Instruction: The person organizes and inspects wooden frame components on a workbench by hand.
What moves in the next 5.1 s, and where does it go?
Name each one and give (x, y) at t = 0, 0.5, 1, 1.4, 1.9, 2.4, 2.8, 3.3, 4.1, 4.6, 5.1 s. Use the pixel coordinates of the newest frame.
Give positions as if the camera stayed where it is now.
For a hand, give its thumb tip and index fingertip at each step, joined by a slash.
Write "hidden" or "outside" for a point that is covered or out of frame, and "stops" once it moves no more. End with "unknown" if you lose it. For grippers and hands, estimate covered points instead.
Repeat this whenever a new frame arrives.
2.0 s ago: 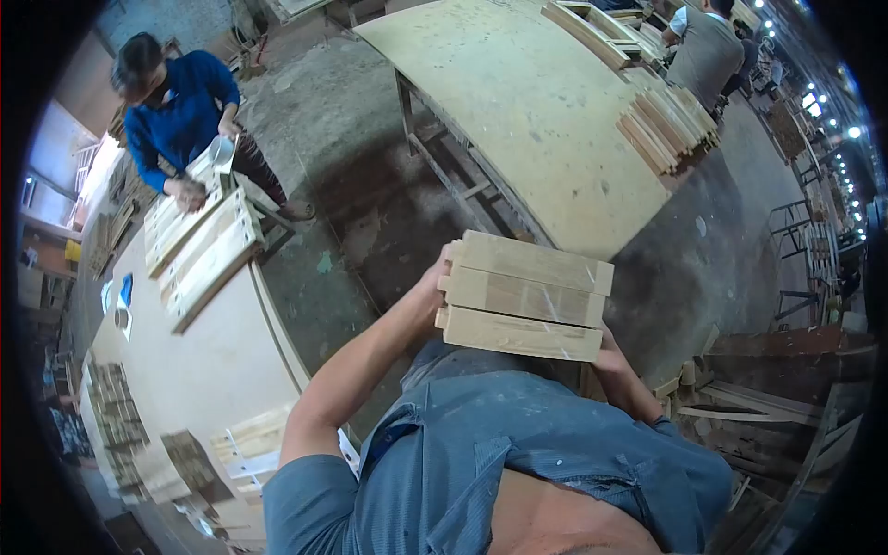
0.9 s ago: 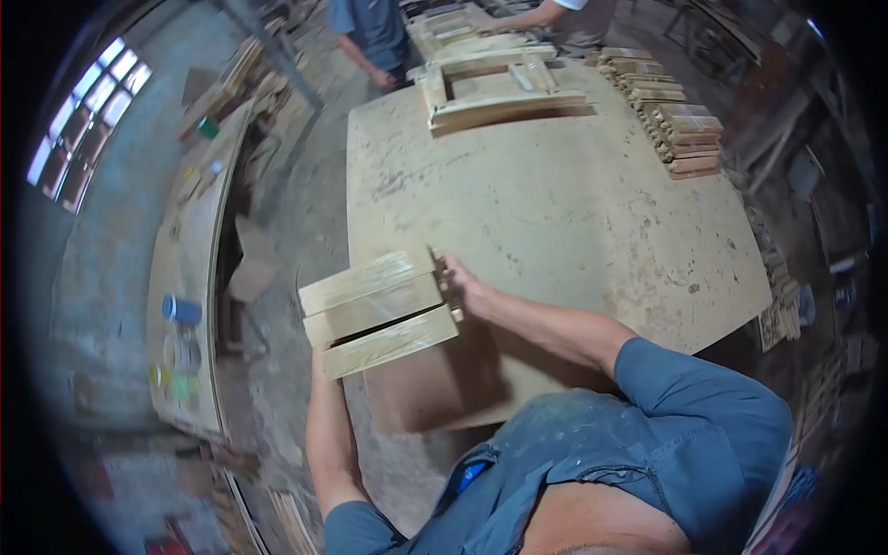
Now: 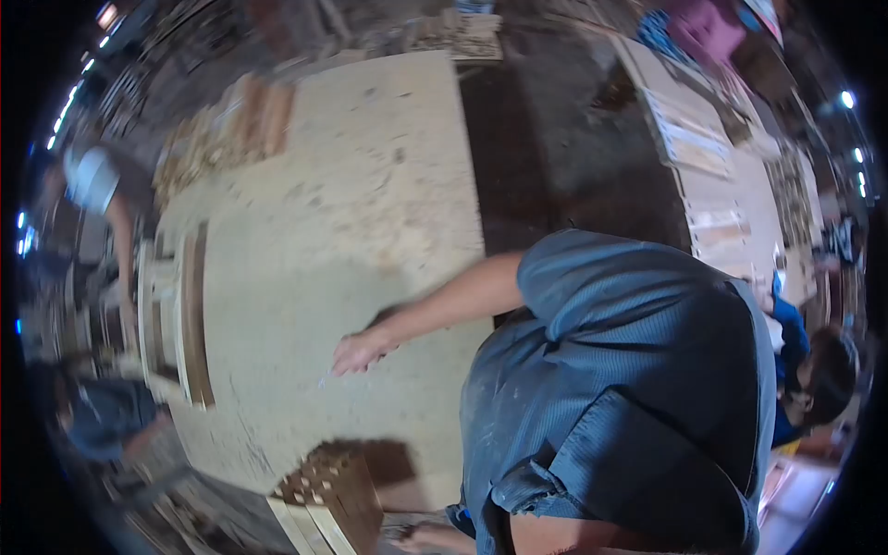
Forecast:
wide bundle of long mortised rails: (687, 135) (687, 135) (687, 135) (669, 165) (646, 160) (597, 139) (517, 154) (536, 141) stops
narrow bundle of four mortised rails: (721, 239) (721, 239) (721, 239) (721, 239) (721, 239) (721, 239) (721, 239) (721, 239) (729, 173) (702, 146) (648, 110)
left hand: (388, 519)/(390, 515) (488, 202)/(472, 212) (651, 72)/(649, 72) (685, 95)/(687, 105) (659, 74)/(655, 79) (620, 110)/(604, 109) (501, 145)/(476, 165) (531, 103)/(513, 102) (733, 151)/(732, 148) (720, 109)/(716, 111) (686, 81)/(668, 84)
right hand: (338, 375)/(347, 376) (599, 89)/(595, 98) (728, 169)/(725, 167) (718, 169)/(718, 175) (712, 161)/(709, 160) (642, 102)/(628, 97) (578, 131)/(569, 139) (658, 85)/(646, 85) (757, 175)/(755, 185) (735, 135)/(729, 137) (696, 80)/(683, 78)

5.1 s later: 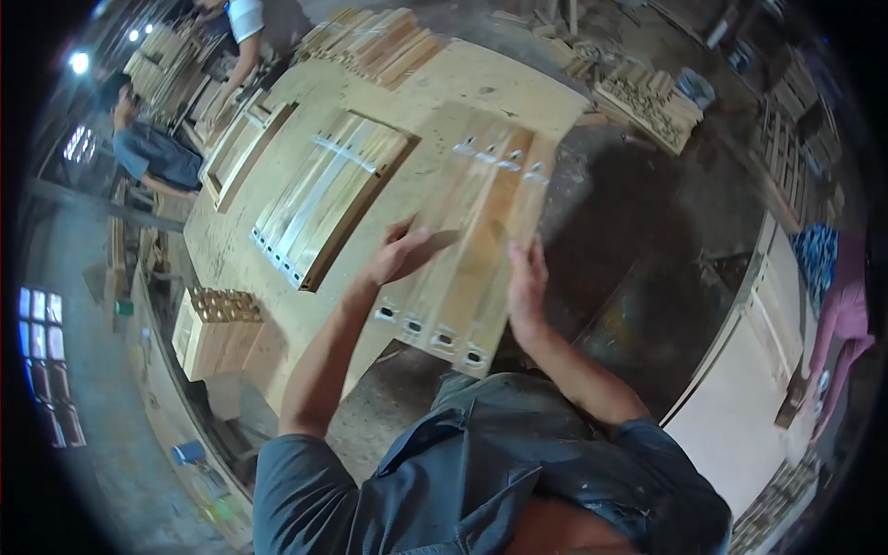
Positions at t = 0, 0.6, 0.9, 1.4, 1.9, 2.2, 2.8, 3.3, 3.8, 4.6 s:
narrow bundle of four mortised rails: (465, 239) (371, 237) (382, 232) (369, 242) stops
pair of thin tenoned slats: hidden hidden hidden (398, 68) (393, 89) (345, 147) (372, 163) (371, 176) stops
thick tenoned wooden block: hidden hidden hidden hidden hidden hidden hidden hidden (204, 356) (263, 305)
left hand: (430, 227)/(438, 217) (378, 288)/(350, 254) (381, 273)/(345, 249) (419, 243)/(374, 232) (325, 274)/(309, 289) (335, 148)/(318, 147) (370, 148)/(349, 159) (323, 347)/(304, 349) (292, 386)/(286, 388) (268, 310)/(261, 322)
right hand: (515, 244)/(519, 225) (362, 242)/(379, 256) (416, 188)/(419, 199) (402, 71)/(392, 61) (394, 89)/(391, 86) (365, 161)/(358, 158) (388, 167)/(373, 166) (243, 327)/(226, 311) (221, 330)/(205, 324) (263, 325)/(251, 291)

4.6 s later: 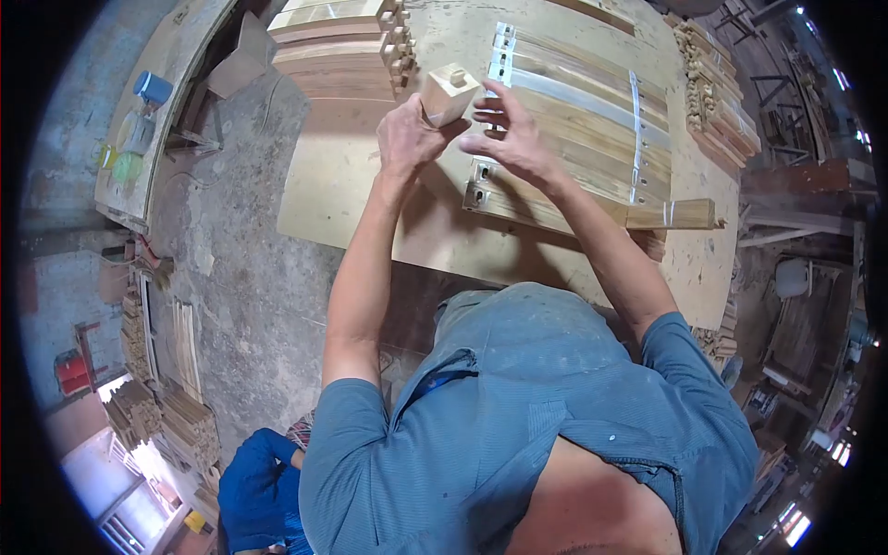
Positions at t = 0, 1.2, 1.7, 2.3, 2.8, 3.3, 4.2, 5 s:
thick tenoned wooden block: (447, 97) (515, 116) (536, 146) (503, 146) (509, 138) (504, 139) (494, 142) (526, 168)
left hand: (466, 123)/(431, 112) (552, 129)/(518, 104) (552, 161)/(523, 118) (454, 193)/(455, 191) (533, 159)/(509, 128) (525, 57)/(505, 47) (486, 156)/(488, 146) (442, 221)/(461, 232)
right hand: (461, 139)/(486, 87) (507, 167)/(500, 137) (504, 162)/(502, 136) (690, 260)/(696, 261) (571, 182)/(578, 160) (516, 170)/(530, 134) (486, 167)/(494, 129) (657, 284)/(657, 284)

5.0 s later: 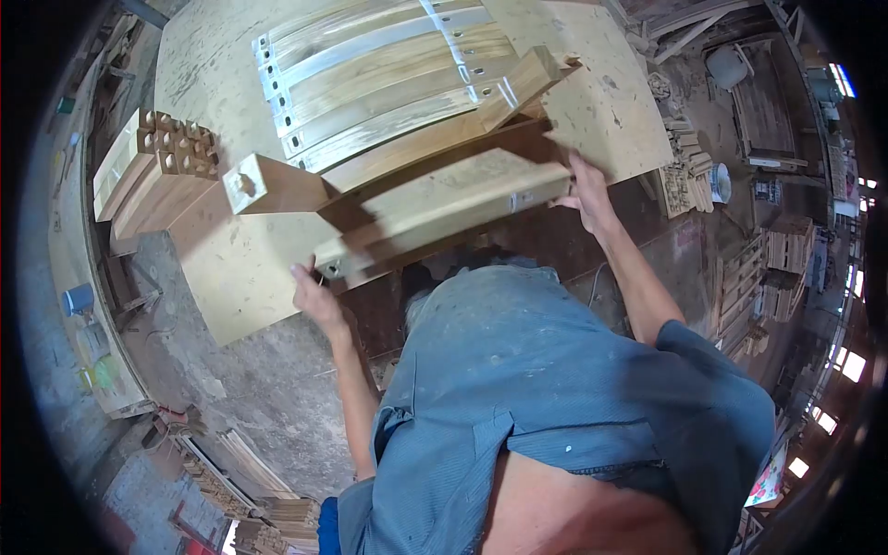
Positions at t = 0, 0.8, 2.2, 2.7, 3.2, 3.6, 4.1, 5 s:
pair of thin tenoned slats: (516, 89) (516, 89) (537, 96) (534, 110) hidden hidden hidden hidden
long mortised wooden rail: (444, 219) (408, 73) (495, 59) (477, 80) outside outside stops
long mortised wooden rail: hidden hidden hidden hidden hidden (412, 130) (437, 151) (394, 160)
long mortised wooden rail: hidden hidden hidden hidden hidden (406, 112) (427, 142) (369, 150)
left hand: (295, 265)/(323, 258) (198, 190)/(192, 159) (557, 85)/(475, 64) (551, 64)/(449, 94) outside outside (284, 178)/(297, 176) (473, 140)/(431, 87)
right hand: (558, 165)/(561, 163) (624, 20)/(619, 9) (531, 102)/(536, 66) (527, 118)/(525, 83) outside (528, 64)/(534, 64) (534, 92)/(536, 88) outside

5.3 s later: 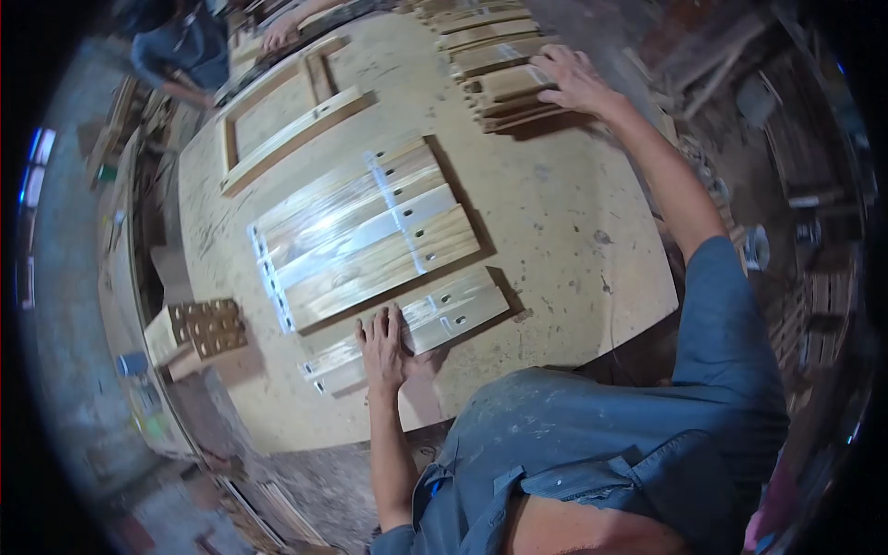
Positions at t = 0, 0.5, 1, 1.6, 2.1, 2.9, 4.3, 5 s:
long mortised wooden rail: (412, 318) (412, 318) (412, 318) (412, 318) (412, 318) (412, 318) (364, 330) (306, 409)
pair of thin tenoned slats: (513, 83) (433, 258) (433, 301) (459, 327) stops
thick tenoned wooden block: hidden hidden hidden hidden (159, 373) (230, 415) (291, 395) (291, 395)
left hand: (438, 351)/(391, 307) (434, 263)/(443, 247) (419, 289)/(408, 277) (447, 393)/(381, 350) (271, 462)/(265, 455) (191, 399)/(211, 381) (268, 376)/(299, 362) (235, 446)/(225, 415)
right hand: (545, 93)/(537, 61) (484, 299)/(482, 260) (455, 326)/(449, 310) (482, 360)/(483, 351) (180, 361)/(162, 337) (278, 455)/(252, 446) (507, 273)/(502, 271) (532, 293)/(521, 252)

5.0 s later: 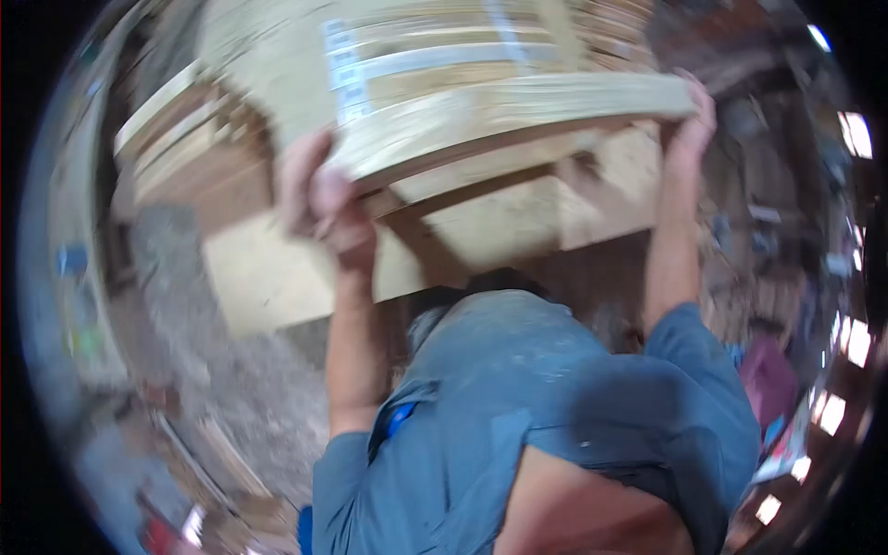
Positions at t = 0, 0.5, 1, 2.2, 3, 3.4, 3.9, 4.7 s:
long mortised wooden rail: (506, 118) (606, 111) (656, 125) outside outside outside outside hidden
thick tenoned wooden block: (364, 183) (364, 183) hidden outside hidden hidden hidden hidden
pair of thin tenoned slats: (614, 80) (614, 80) (614, 80) (614, 80) (596, 141) (605, 107) (610, 97) (567, 64)
pair of long mortised rails: hidden hidden hidden hidden (491, 119) (531, 88) (547, 101) (547, 101)
left hand: (328, 172)/(315, 128) (332, 173)/(314, 130) (641, 132)/(599, 92) outside (343, 144)/(343, 140) (329, 79)/(327, 77) (551, 44)/(525, 43) (624, 48)/(596, 35)
right hand: (694, 88)/(680, 69) (689, 91)/(683, 82) (612, 147)/(617, 103) (618, 77)/(627, 57) (613, 110)/(588, 107) (642, 82)/(603, 81) (650, 71)/(612, 66) (585, 87)/(577, 74)

